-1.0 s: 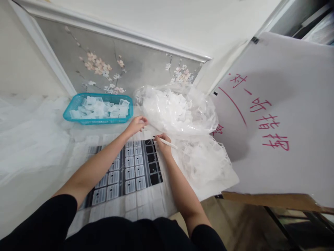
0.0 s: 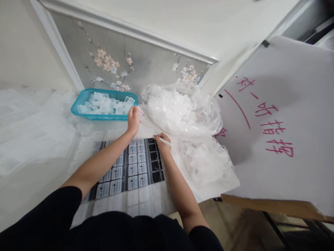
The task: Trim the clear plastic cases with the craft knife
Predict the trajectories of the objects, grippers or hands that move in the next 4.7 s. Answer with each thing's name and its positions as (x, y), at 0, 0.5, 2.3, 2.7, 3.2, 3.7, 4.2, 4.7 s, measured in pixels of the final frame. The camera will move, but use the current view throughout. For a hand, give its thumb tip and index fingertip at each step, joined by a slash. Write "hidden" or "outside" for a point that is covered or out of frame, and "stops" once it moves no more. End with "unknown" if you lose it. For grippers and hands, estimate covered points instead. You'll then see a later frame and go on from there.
white craft knife: (164, 141) (174, 158) (181, 182) (161, 159) (158, 150) (161, 152) (177, 213) (170, 215)
sheet of clear plastic cases: (121, 174) (121, 174) (121, 174) (110, 177) (108, 172) (108, 168) (94, 218) (94, 218)
small clear plastic case: (150, 127) (147, 114) hidden hidden hidden hidden hidden hidden
right hand: (157, 136)/(156, 138) (167, 137)/(167, 127) (161, 150)/(158, 141) (161, 153)/(163, 152) (161, 145)/(159, 144) (158, 146)/(159, 149) (160, 201)/(162, 202) (154, 204)/(155, 208)

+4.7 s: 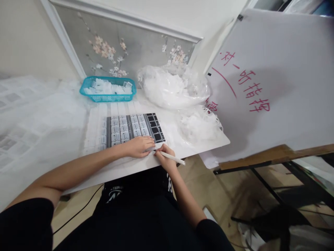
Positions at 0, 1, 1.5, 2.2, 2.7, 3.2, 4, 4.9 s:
white craft knife: (171, 157) (166, 158) (163, 158) (171, 145) (167, 146) (171, 135) (139, 131) (142, 132)
small clear plastic case: (156, 147) (156, 147) (156, 147) (156, 147) (156, 147) (126, 112) (122, 121) (127, 125)
left hand: (150, 152)/(156, 148) (144, 142)/(145, 139) (145, 149)/(142, 151) (148, 133)/(144, 133) (151, 143)/(151, 143) (124, 105)/(122, 106) (120, 117)/(122, 118) (128, 127)/(130, 126)
right hand: (157, 151)/(159, 154) (151, 153)/(153, 156) (149, 154)/(152, 157) (158, 143)/(160, 145) (156, 143)/(158, 145) (155, 133)/(155, 132) (130, 126)/(127, 124) (132, 123)/(131, 126)

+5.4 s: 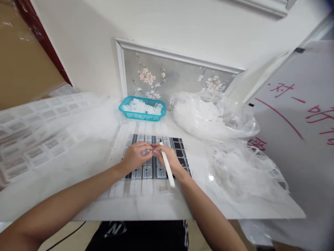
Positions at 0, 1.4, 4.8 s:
white craft knife: (166, 164) (166, 164) (175, 153)
small clear plastic case: (148, 151) (147, 153) (164, 151)
left hand: (153, 151)/(154, 152) (148, 137)/(153, 137) (151, 157)/(153, 140)
right hand: (155, 151)/(153, 153) (156, 151)/(163, 153) (163, 145)/(165, 147)

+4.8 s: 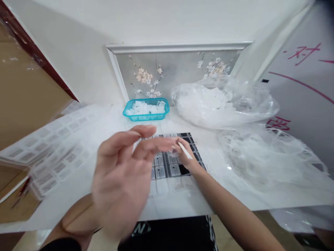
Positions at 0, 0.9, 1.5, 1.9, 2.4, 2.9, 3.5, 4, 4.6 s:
white craft knife: (184, 150) (181, 155) (169, 154) (173, 156) (175, 159) (190, 158) (177, 162) (178, 155) (171, 111)
small clear plastic case: (173, 149) (169, 141) (165, 141) (167, 144) (166, 146) (168, 148) (162, 150) (165, 141) (153, 108)
left hand: (150, 166)/(149, 148) (168, 146)/(166, 144) (162, 140)/(162, 142) (161, 150)/(166, 146) (152, 133)/(152, 134) (158, 141)/(154, 145) (164, 143)/(167, 144) (156, 136)/(161, 135) (146, 126)/(147, 122)
right hand: (171, 144)/(173, 145) (171, 142)/(173, 144) (164, 149)/(162, 145) (167, 148)/(165, 147) (169, 149)/(167, 151) (174, 144)/(175, 146) (168, 154)/(165, 145) (170, 144)/(168, 144) (155, 94)/(150, 103)

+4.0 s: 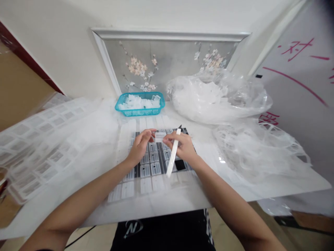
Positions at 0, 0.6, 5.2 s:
white craft knife: (174, 151) (171, 109) (167, 139)
small clear plastic case: (160, 137) (147, 102) hidden
left hand: (151, 132)/(156, 131) (140, 122)/(141, 116) unknown
right hand: (165, 141)/(164, 140) (149, 86)/(144, 96) unknown

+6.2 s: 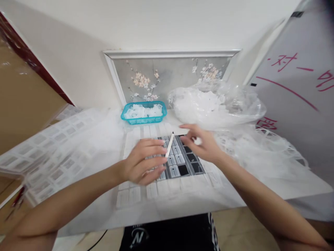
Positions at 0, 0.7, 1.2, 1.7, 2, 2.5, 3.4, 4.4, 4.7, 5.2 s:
white craft knife: (170, 145) (197, 151) (211, 174) (210, 188) (209, 187) (202, 182) (185, 183) (197, 176) (198, 175) (196, 173)
small clear plastic case: (174, 171) (174, 171) (174, 171) (174, 171) (174, 171) (169, 154) (171, 159) (178, 164) stops

